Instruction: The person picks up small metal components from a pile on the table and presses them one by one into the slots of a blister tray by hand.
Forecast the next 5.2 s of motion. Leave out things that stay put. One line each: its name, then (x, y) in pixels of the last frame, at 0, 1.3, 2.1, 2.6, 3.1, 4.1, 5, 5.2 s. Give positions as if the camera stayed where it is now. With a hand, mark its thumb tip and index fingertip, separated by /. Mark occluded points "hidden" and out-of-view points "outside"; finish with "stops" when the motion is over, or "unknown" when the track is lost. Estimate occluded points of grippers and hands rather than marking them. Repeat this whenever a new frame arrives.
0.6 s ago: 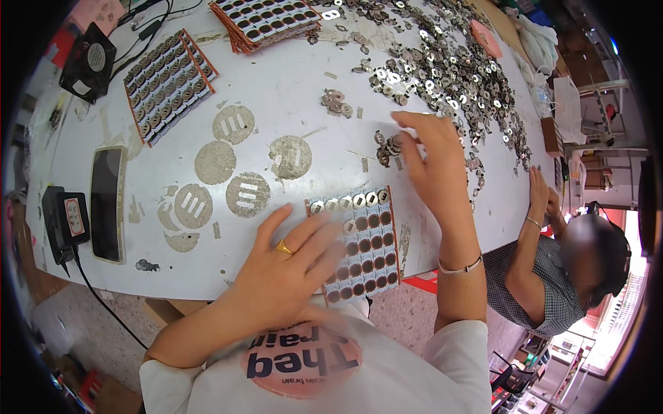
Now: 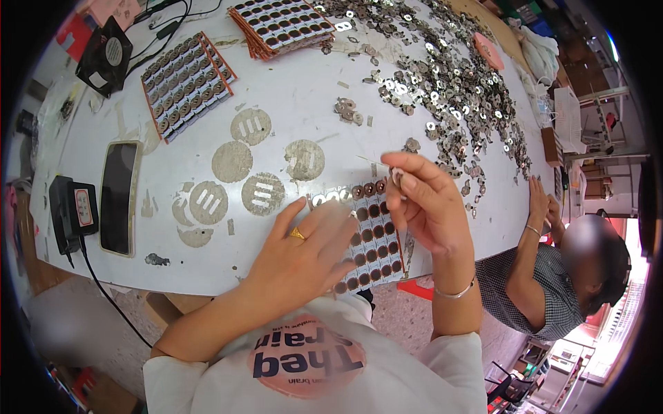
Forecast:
small silver metal component: (397, 177) (357, 216) (351, 216) stops
small silver metal component: hidden hidden hidden (402, 163) (369, 216) (358, 213) stops
small silver metal component: hidden (389, 159) (389, 159) (389, 159) (389, 159) (376, 167) (387, 223) (370, 207)
left hand: (346, 269)/(350, 228) (346, 268)/(341, 231) (349, 267)/(354, 233) (346, 267)/(353, 232) (344, 265)/(350, 231) (345, 264)/(350, 230) (336, 253)/(348, 223) (342, 261)/(347, 223)
right hand: (407, 179)/(386, 167) (362, 228)/(367, 218) (395, 201)/(395, 178) (414, 160)/(410, 149) (378, 215)/(373, 208) (394, 184)/(380, 154) (389, 210)/(390, 201) (376, 210)/(376, 202)

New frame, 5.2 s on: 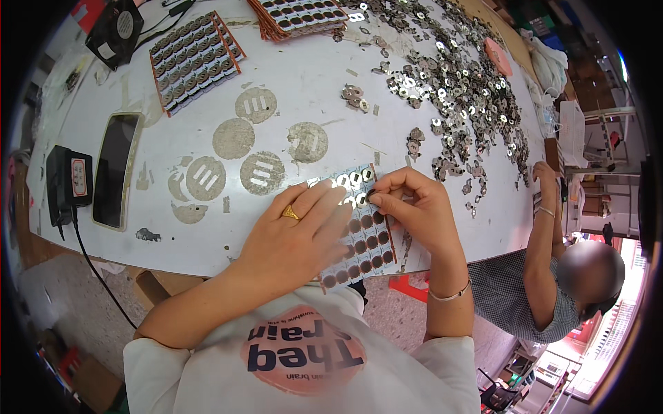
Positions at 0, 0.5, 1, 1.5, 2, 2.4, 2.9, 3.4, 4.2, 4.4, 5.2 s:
blister tray with orange edges: (348, 228) (348, 225) (350, 228) (355, 220) (349, 221) (353, 218) (353, 218) (355, 220) (356, 215) (361, 220) (355, 213)
small silver metal component: (371, 196) (373, 194) (379, 185) stops
small silver metal component: hidden hidden hidden (387, 134) (345, 215) (327, 224) (324, 228) (328, 221) hidden hidden hidden
small silver metal component: hidden hidden hidden hidden hidden hidden hidden hidden (348, 92) (348, 97) (336, 217)
left hand: (338, 249)/(346, 210) (336, 250)/(344, 211) (345, 250)/(350, 213) (353, 245)/(360, 199) (330, 255)/(322, 193) (331, 258)/(324, 187) (331, 261)/(322, 189) (332, 266)/(325, 191) (329, 260)/(324, 230) (331, 260)/(328, 229) (333, 280)/(325, 232)
right hand: (376, 199)/(377, 192) (377, 200)/(380, 190) (385, 169)/(384, 159) (378, 144)/(380, 118) (356, 218)/(350, 211) (339, 231)/(336, 224) (333, 238)/(329, 231) (329, 240)/(330, 229) (377, 103)/(371, 84) (367, 108)/(354, 89) (352, 222)/(348, 212)

